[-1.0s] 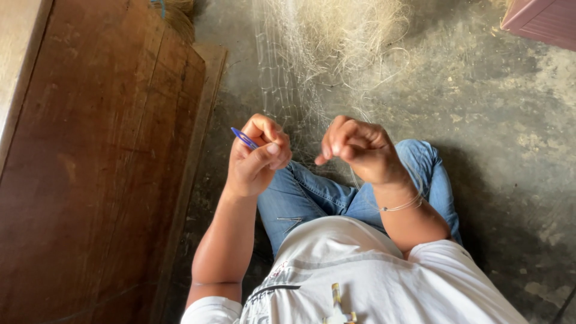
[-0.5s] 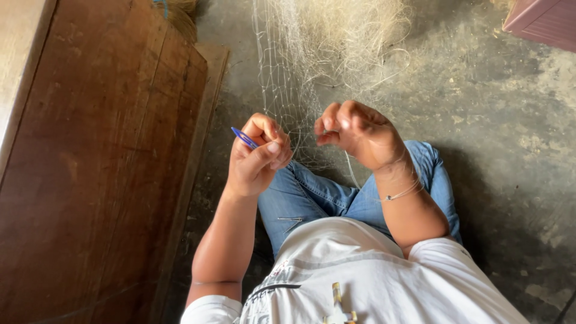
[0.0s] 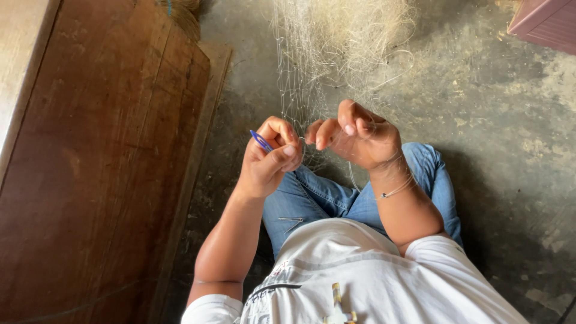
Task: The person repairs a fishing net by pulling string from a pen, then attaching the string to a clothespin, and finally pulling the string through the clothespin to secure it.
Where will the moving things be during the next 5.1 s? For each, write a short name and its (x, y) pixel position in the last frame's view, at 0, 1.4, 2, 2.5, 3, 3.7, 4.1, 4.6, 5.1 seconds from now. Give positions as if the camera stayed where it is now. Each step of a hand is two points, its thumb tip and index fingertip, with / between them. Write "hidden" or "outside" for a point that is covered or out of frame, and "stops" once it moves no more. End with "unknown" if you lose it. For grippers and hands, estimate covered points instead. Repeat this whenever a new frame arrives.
blue netting needle: (262, 141) (249, 146) (262, 139) (261, 140) (269, 135) (283, 131) (290, 128) (299, 128) (294, 130)
clear nylon fishing net: (322, 59) (322, 52) (328, 54) (325, 60) (331, 61) (336, 58) (335, 60) (339, 62) (345, 64)
left hand: (293, 150)/(289, 139) (282, 155)/(277, 145) (294, 144)/(287, 138) (292, 143)/(285, 139) (301, 138)/(293, 138) (314, 133)/(308, 129) (322, 126)/(317, 121) (332, 127)/(325, 113) (325, 124)/(323, 105)
right hand: (359, 123)/(354, 132) (308, 59)/(281, 70) (352, 69)/(348, 62) (372, 61)/(417, 21) (436, 48)/(373, 77) (443, 79)/(373, 107) (452, 90)/(390, 108) (448, 91)/(393, 108) (455, 101)/(399, 112)

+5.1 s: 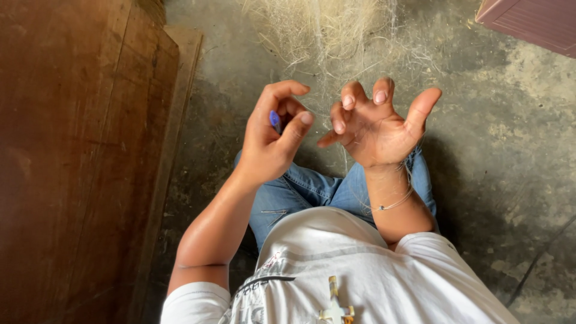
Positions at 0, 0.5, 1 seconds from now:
blue netting needle: (275, 121) (324, 217) (408, 223)
left hand: (308, 114)/(304, 93) (352, 208)/(360, 187) (405, 215)/(414, 197)
right hand: (434, 88)/(381, 100) (407, 110)/(383, 111) (357, 137)/(360, 111)

